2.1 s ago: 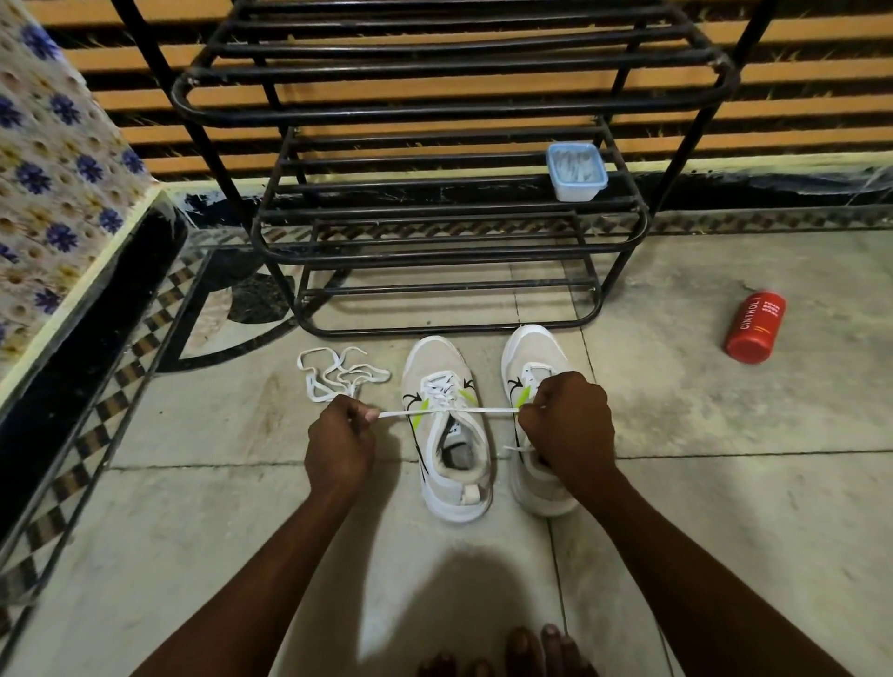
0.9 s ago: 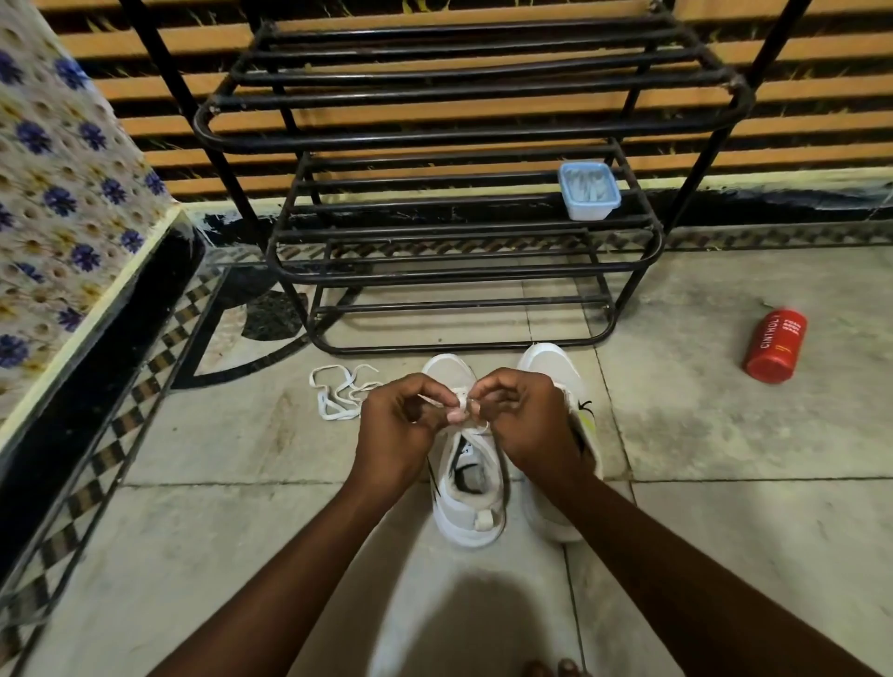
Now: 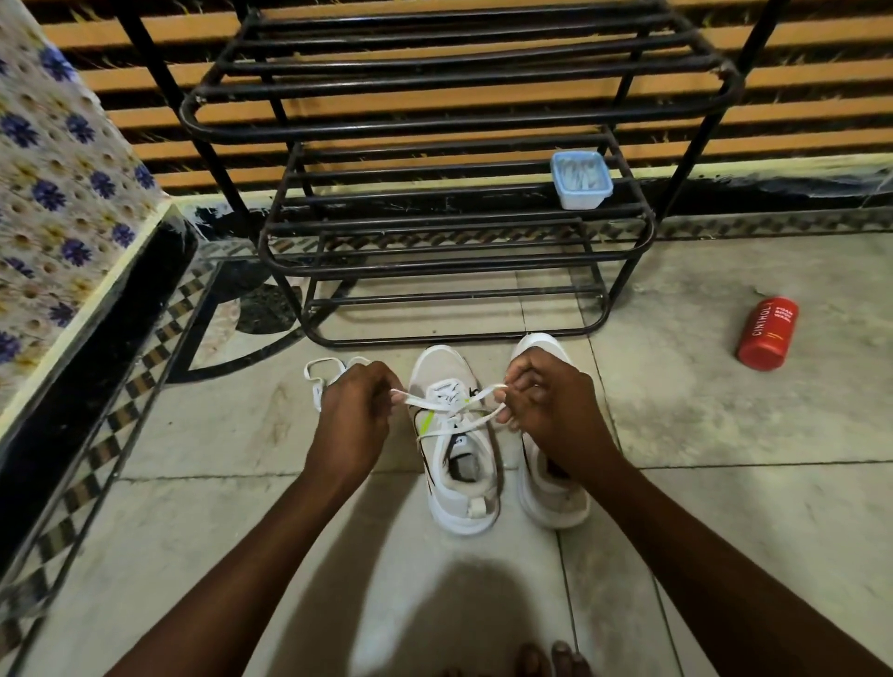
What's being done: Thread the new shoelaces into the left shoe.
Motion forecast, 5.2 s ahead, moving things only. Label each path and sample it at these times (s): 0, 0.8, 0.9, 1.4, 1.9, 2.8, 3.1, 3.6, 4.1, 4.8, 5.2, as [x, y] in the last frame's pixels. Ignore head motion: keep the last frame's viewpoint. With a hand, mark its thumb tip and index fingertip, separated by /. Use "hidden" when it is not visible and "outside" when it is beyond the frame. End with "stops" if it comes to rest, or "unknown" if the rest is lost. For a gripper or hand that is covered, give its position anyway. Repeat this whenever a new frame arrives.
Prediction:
white shoelace: [452, 409] [461, 386] [461, 388] [457, 388] [453, 395] [451, 418] [451, 418] [451, 422] [451, 421] [449, 414] [380, 450]
left hand: [388, 396]/[397, 395] [455, 392]/[453, 400] [459, 399]/[456, 404] [442, 395]/[439, 385] [447, 405]/[446, 384] [389, 439]/[403, 431] [390, 435]/[403, 432] [384, 443]/[397, 435] [382, 440]/[389, 446] [449, 452]/[432, 426] [379, 423]/[380, 409]
right hand: [500, 389]/[508, 387] [481, 376]/[467, 369] [488, 378]/[467, 371] [473, 388]/[467, 380] [466, 389]/[467, 385] [520, 407]/[517, 410] [529, 411]/[528, 413] [543, 427]/[533, 415] [543, 428]/[534, 419] [468, 449]/[471, 416] [414, 431]/[427, 394]

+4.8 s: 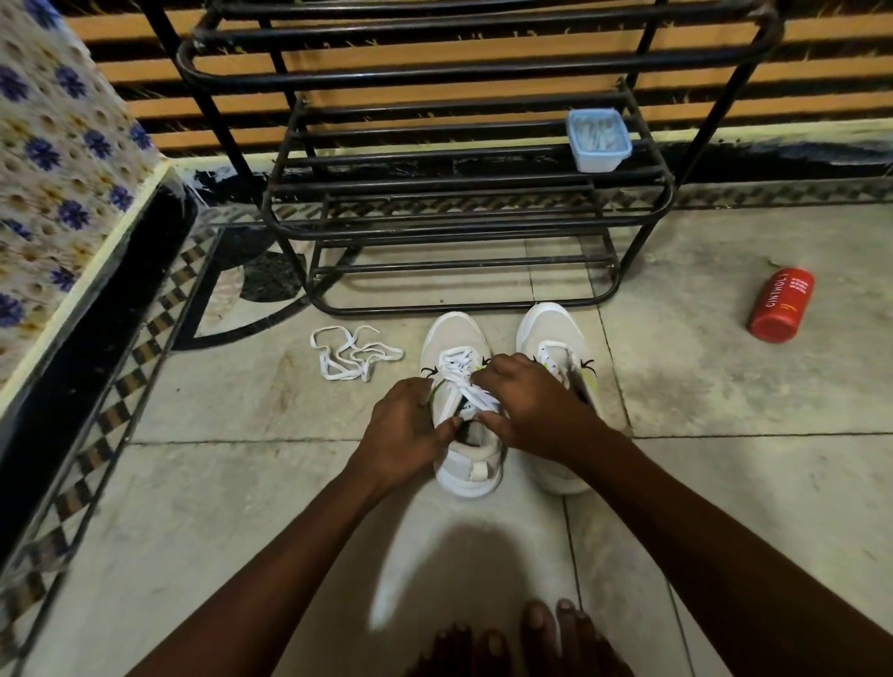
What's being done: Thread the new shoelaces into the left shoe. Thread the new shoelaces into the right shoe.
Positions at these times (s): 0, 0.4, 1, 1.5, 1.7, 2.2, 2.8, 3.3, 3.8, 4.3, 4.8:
white shoelace: [460, 380] [391, 415] stops
white shoelace: [352, 355] [346, 344] [362, 393] [358, 322] [350, 318] [344, 368] [341, 362] [336, 423] [319, 454] [331, 454] [335, 465]
left hand: [458, 419]/[440, 393] [387, 391]/[388, 377] [361, 363]/[363, 350] [301, 352]/[307, 354] [291, 348]/[297, 350] [342, 365]/[346, 360] [327, 370]/[328, 366] [343, 467]/[332, 428] [322, 454]/[327, 441] [343, 457]/[337, 432] [347, 443]/[347, 420]
right hand: [477, 416]/[480, 384] [423, 398]/[436, 362] [385, 378]/[387, 317] [434, 282]/[437, 312] [425, 304]/[436, 330] [357, 379]/[358, 375] [381, 355]/[379, 367] [363, 368]/[390, 389] [354, 371]/[360, 379] [379, 369]/[386, 374] [401, 370]/[408, 376]

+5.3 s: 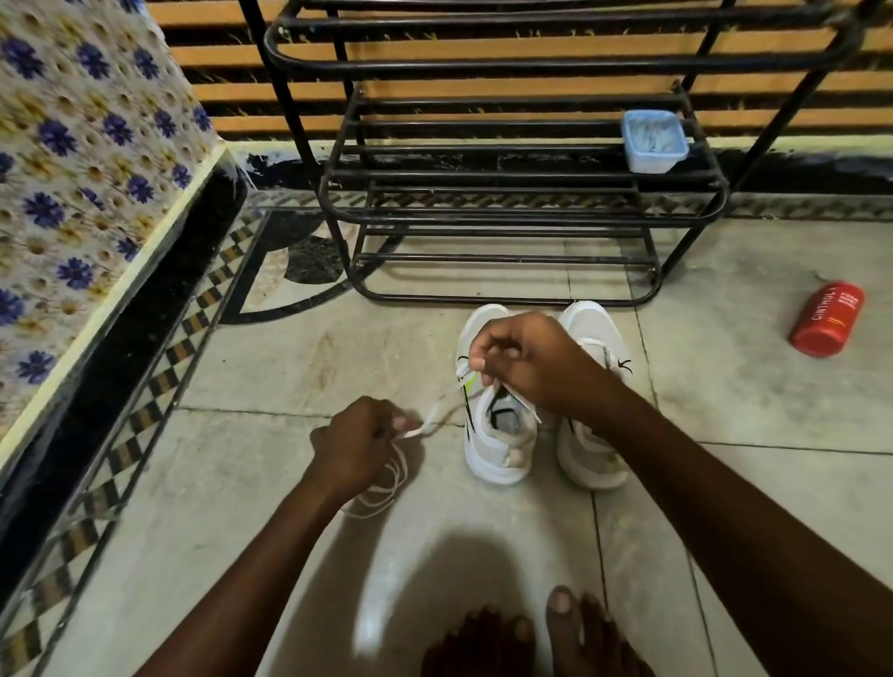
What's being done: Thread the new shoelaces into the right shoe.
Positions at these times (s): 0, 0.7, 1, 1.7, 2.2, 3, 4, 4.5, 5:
white shoelace: [398, 454] [426, 456] [446, 464] [539, 502] [542, 503] [494, 501] stops
left hand: [399, 419]/[406, 427] [415, 488]/[389, 456] [445, 491]/[449, 497] [577, 427]/[561, 400] [589, 362]/[593, 361] [573, 353]/[587, 348] [585, 346]/[603, 356] [596, 352]/[608, 353] [597, 353]/[606, 349]
right hand: [479, 360]/[477, 367] [486, 422]/[469, 426] [510, 423]/[493, 419] [616, 384]/[605, 377] [654, 363]/[667, 347] [610, 371]/[618, 362] [624, 381]/[621, 358] stops

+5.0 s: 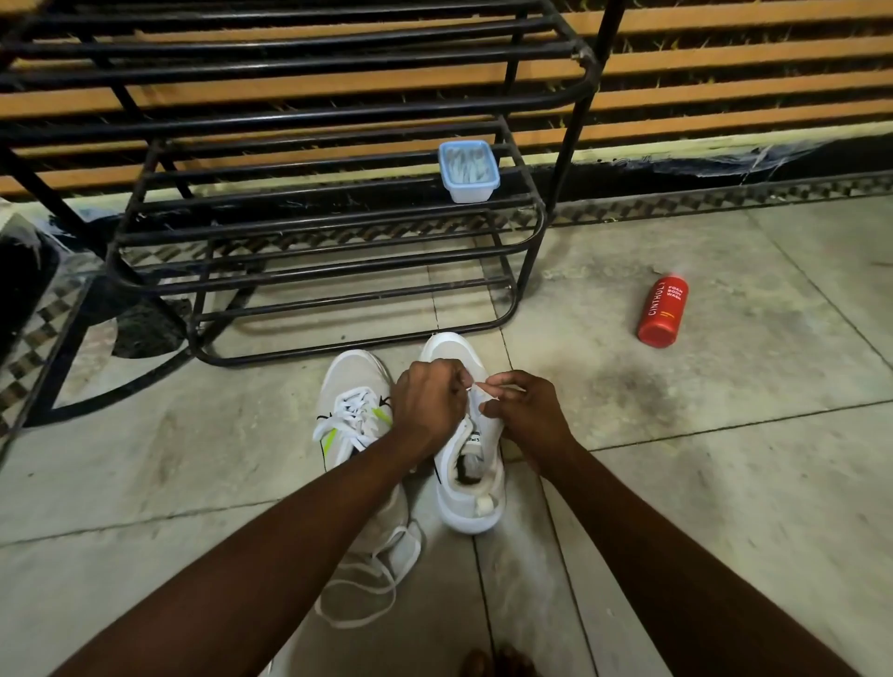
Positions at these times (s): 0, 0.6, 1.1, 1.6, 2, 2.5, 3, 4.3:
left hand: [457, 386]/[467, 380] [460, 389]/[465, 383] [450, 383]/[456, 386] [460, 390]/[464, 384] [456, 386]/[462, 387] [459, 395]/[464, 385] [458, 389]/[461, 383] [456, 398]/[448, 383]
right hand: [482, 413]/[485, 390] [479, 416]/[488, 391] [476, 408]/[485, 410] [479, 409]/[485, 410] [475, 409]/[480, 409] [473, 417]/[488, 407] [473, 418]/[489, 422] [473, 417]/[487, 420]

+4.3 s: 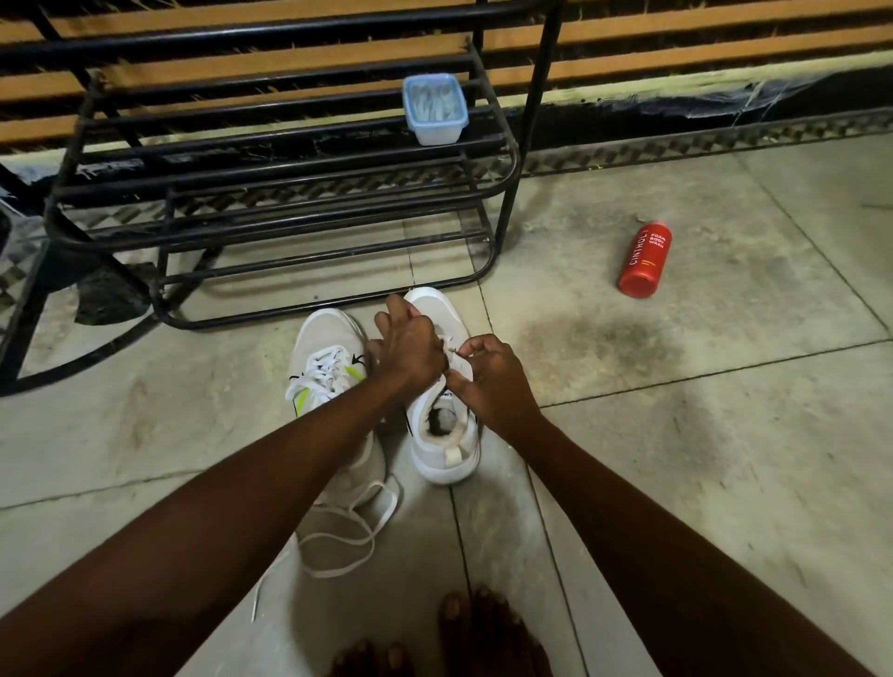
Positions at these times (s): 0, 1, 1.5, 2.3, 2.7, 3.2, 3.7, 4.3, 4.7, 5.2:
white shoelace: [349, 528] [477, 310] [483, 320] [514, 324] [494, 320] [448, 334] [435, 341] [436, 344] [396, 294] [393, 307]
left hand: [432, 355]/[424, 339] [435, 348]/[432, 336] [433, 346]/[425, 330] [436, 345]/[425, 328] [431, 347]/[430, 350] [431, 321]/[417, 336] [423, 349]/[422, 348] [422, 362]/[413, 338] [351, 304]/[355, 309] [246, 347]/[250, 358]
right hand: [448, 372]/[463, 375] [533, 293]/[524, 278] [536, 301]/[538, 310] [601, 305]/[596, 321] [525, 359]/[526, 331] [458, 342]/[444, 333] [469, 352]/[456, 341] [478, 343]/[450, 316] [429, 299]/[428, 307] [506, 281]/[499, 287]

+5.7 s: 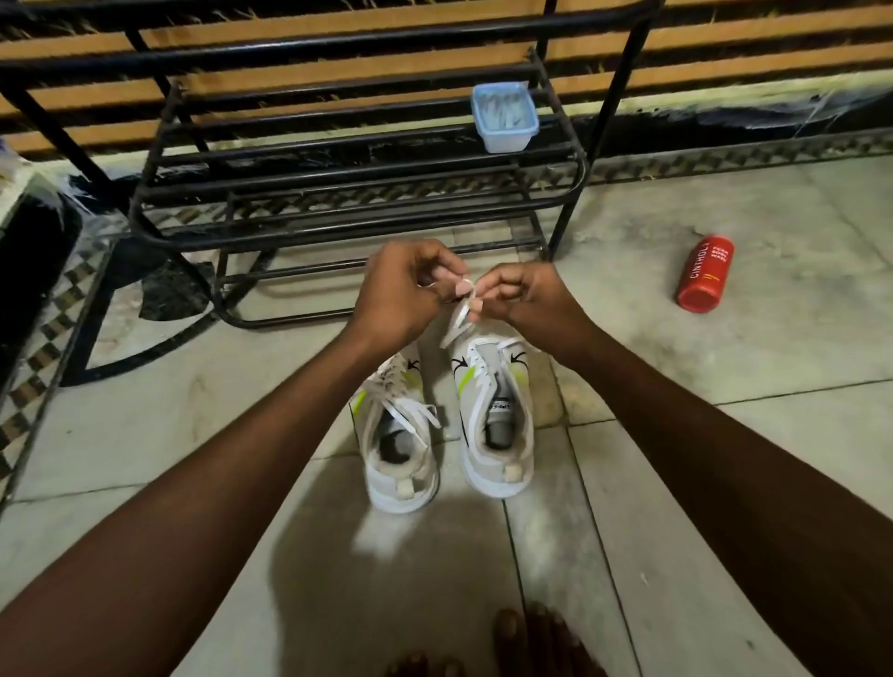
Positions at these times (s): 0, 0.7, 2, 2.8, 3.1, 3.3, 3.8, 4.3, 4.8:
white shoelace: [465, 307] [476, 287] [510, 332] [566, 333] [568, 335] [569, 335] [573, 334] [562, 334] [544, 337]
left hand: [462, 287]/[462, 276] [440, 293]/[446, 295] [497, 384]/[467, 373] [475, 384]/[465, 364] [469, 386]/[465, 364] [477, 386]/[476, 368] [463, 346]/[456, 337] [452, 359]/[434, 320] [453, 325]/[450, 322]
right hand: [475, 308]/[479, 295] [503, 287]/[503, 292] [505, 347]/[498, 347] [495, 343]/[487, 343] [490, 353]/[481, 354] [487, 358]/[478, 359] [481, 354]/[481, 352] [482, 392]/[494, 371] [489, 407]/[489, 383]

